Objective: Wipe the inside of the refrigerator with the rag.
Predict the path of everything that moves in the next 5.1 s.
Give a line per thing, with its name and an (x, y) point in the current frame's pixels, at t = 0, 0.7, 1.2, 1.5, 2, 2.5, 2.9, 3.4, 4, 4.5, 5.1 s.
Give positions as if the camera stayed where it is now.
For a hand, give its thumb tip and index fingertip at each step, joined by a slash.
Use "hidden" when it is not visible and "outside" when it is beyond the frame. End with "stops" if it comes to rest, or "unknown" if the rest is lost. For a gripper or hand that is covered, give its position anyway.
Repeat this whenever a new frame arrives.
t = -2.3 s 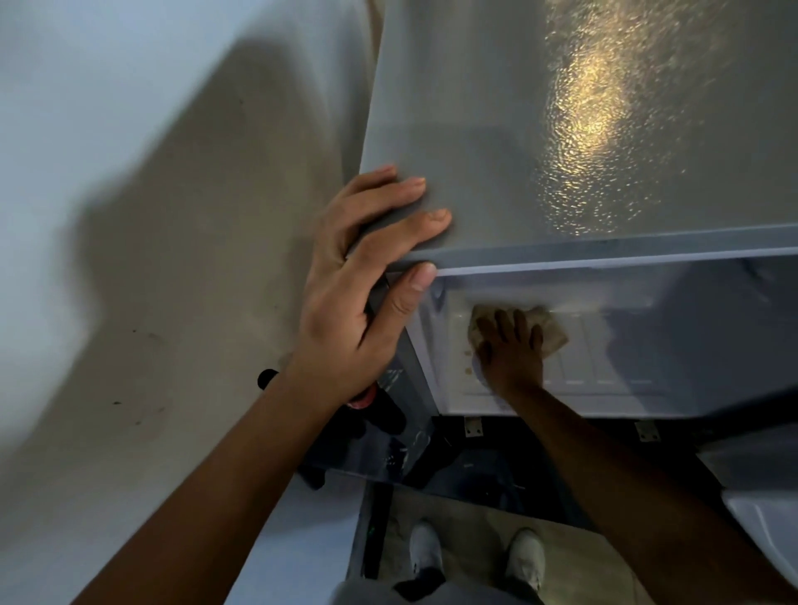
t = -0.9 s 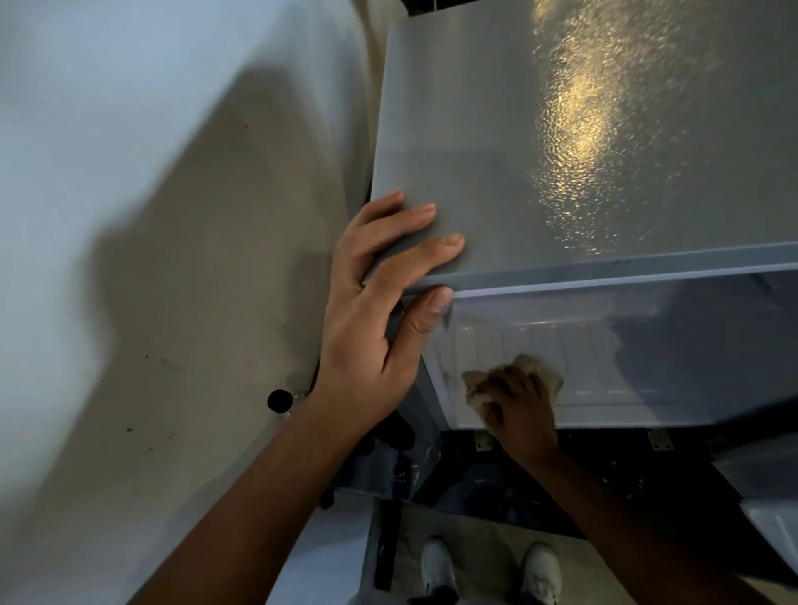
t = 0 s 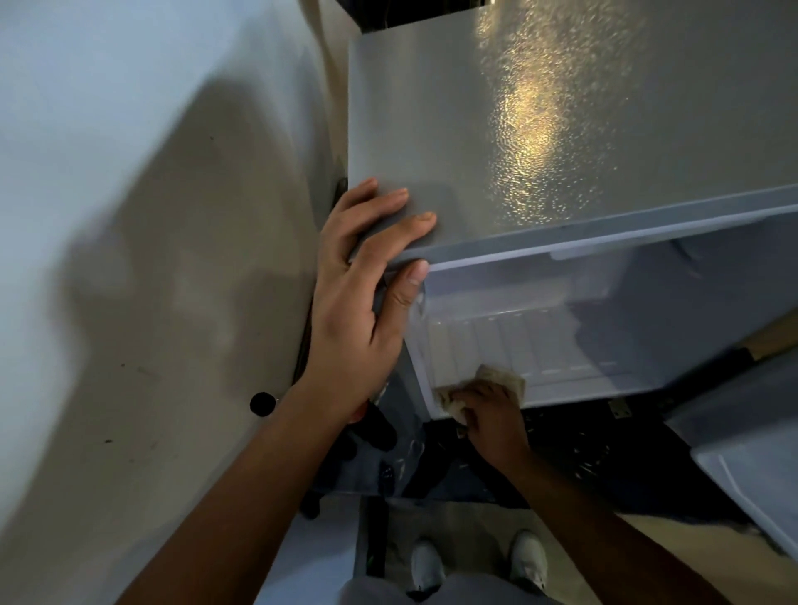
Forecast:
beige rag: (484, 388) (461, 439) (534, 525) (635, 585) (585, 481) (552, 445) (627, 460) (603, 336) (611, 260) (455, 272) (601, 269)
left hand: (412, 255)/(414, 223) (469, 443)/(459, 393) (515, 493)/(520, 476) (562, 518)/(559, 482) (541, 429)/(559, 416) (514, 393)/(529, 377) (440, 339)/(424, 300) (402, 287)/(392, 249) (405, 283)/(400, 254) stops
right hand: (472, 422)/(457, 405) (481, 415)/(482, 394) (543, 520)/(527, 461) (646, 589)/(649, 543) (597, 478)/(590, 426) (569, 413)/(561, 387) (643, 427)/(631, 410) (619, 315)/(616, 303) (585, 251)/(610, 246) (431, 305)/(425, 280) (560, 271)/(586, 252)

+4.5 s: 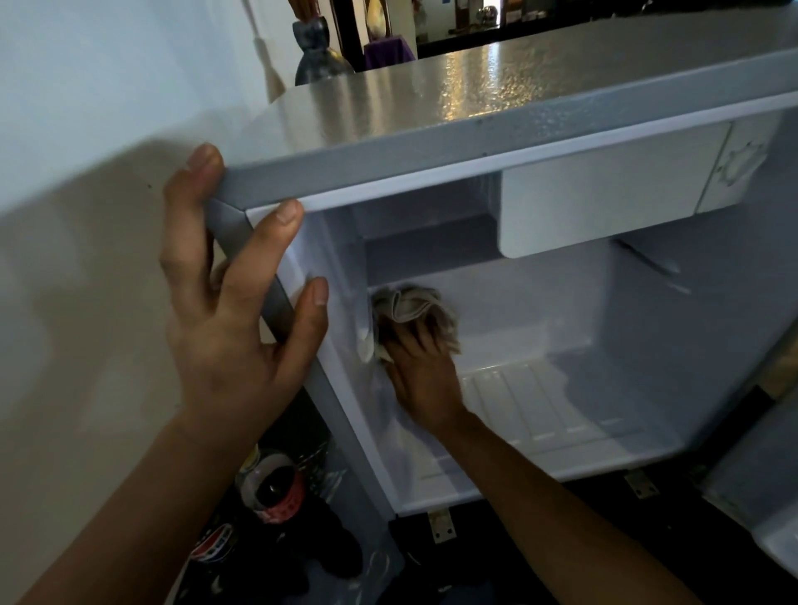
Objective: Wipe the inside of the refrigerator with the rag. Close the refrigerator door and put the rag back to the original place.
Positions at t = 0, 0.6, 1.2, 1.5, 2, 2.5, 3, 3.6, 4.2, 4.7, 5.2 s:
beige rag: (414, 317) (578, 305) (419, 380) (422, 396) (426, 334) hidden hidden hidden hidden hidden hidden
gray mini refrigerator door: (763, 486) (763, 486) (763, 486) (763, 486) (763, 486) (763, 486) (763, 486) (763, 486) (763, 486) (763, 486) outside
left hand: (305, 264)/(285, 210) (302, 266)/(286, 210) (309, 279)/(295, 221) (314, 297)/(300, 234) (272, 290)/(280, 250) (481, 418)/(461, 290) unknown
right hand: (388, 357)/(380, 328) (533, 311)/(557, 289) (401, 387)/(400, 382) (440, 364)/(430, 377) (467, 258)/(446, 292) unknown

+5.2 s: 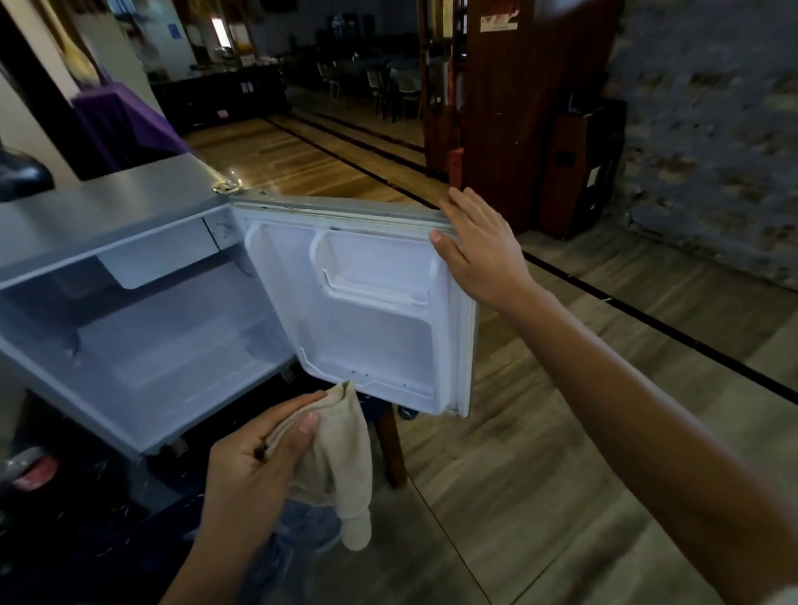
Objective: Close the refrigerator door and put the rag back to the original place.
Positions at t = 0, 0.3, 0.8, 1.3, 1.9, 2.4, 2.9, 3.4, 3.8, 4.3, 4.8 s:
beige rag: (330, 455) (329, 452) (277, 445) (175, 438) (27, 453) outside outside outside outside (0, 489) (229, 516)
gray mini refrigerator door: (364, 303) (362, 303) (355, 314) (333, 334) (271, 348) (193, 332) (162, 319) (149, 316) (136, 332) stops
left hand: (306, 421)/(322, 399) (306, 408)/(314, 392) (250, 408)/(263, 390) (154, 407)/(154, 397) outside/(5, 407) outside outside outside outside outside (226, 526)/(215, 475)
right hand: (436, 231)/(446, 201) (451, 243)/(446, 209) (411, 283)/(415, 244) (284, 364)/(303, 305) (99, 429)/(119, 360) outside outside outside outside (38, 450)/(71, 434) (236, 461)/(251, 446)

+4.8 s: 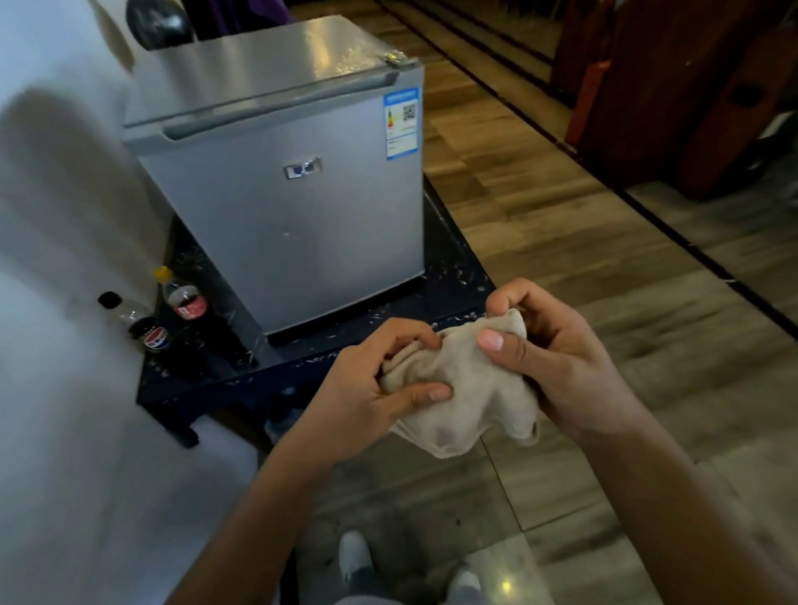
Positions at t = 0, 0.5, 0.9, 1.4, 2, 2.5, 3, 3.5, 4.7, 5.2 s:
beige rag: (464, 384) (552, 455) (596, 554) outside outside outside (712, 166) (629, 144) (482, 219) (455, 228)
left hand: (456, 392)/(440, 345) (500, 400)/(505, 397) (552, 493)/(557, 467) outside outside (789, 267)/outside (687, 159)/(691, 149) (603, 144)/(604, 137) (459, 222)/(460, 218) (431, 225)/(430, 223)
right hand: (485, 337)/(494, 327) (582, 423)/(611, 415) (646, 516)/(695, 527) outside outside outside (762, 149)/(747, 155) (650, 127)/(640, 129) (497, 209)/(493, 213) (465, 220)/(460, 217)

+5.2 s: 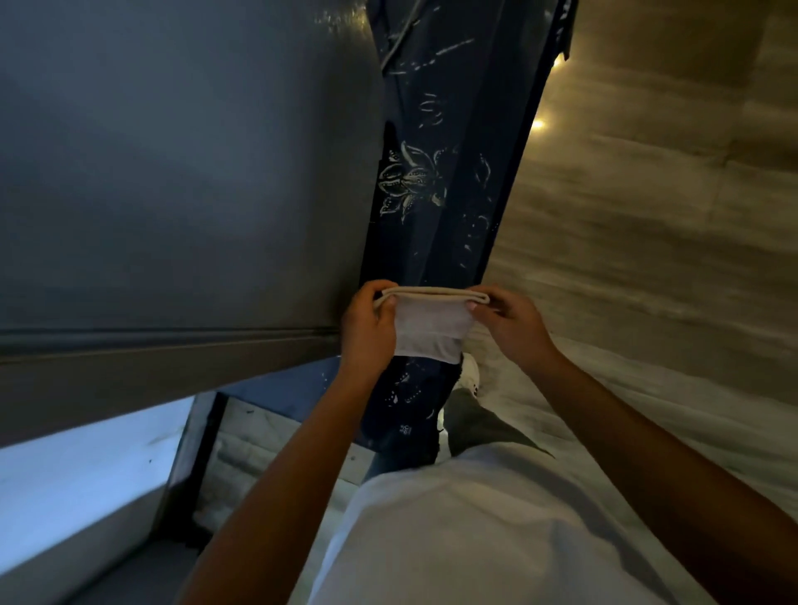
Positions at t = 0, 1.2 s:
beige rag: (430, 323) (440, 295)
left hand: (388, 299)/(394, 288) (421, 314)/(422, 283)
right hand: (471, 308)/(465, 297) (474, 302)/(485, 273)

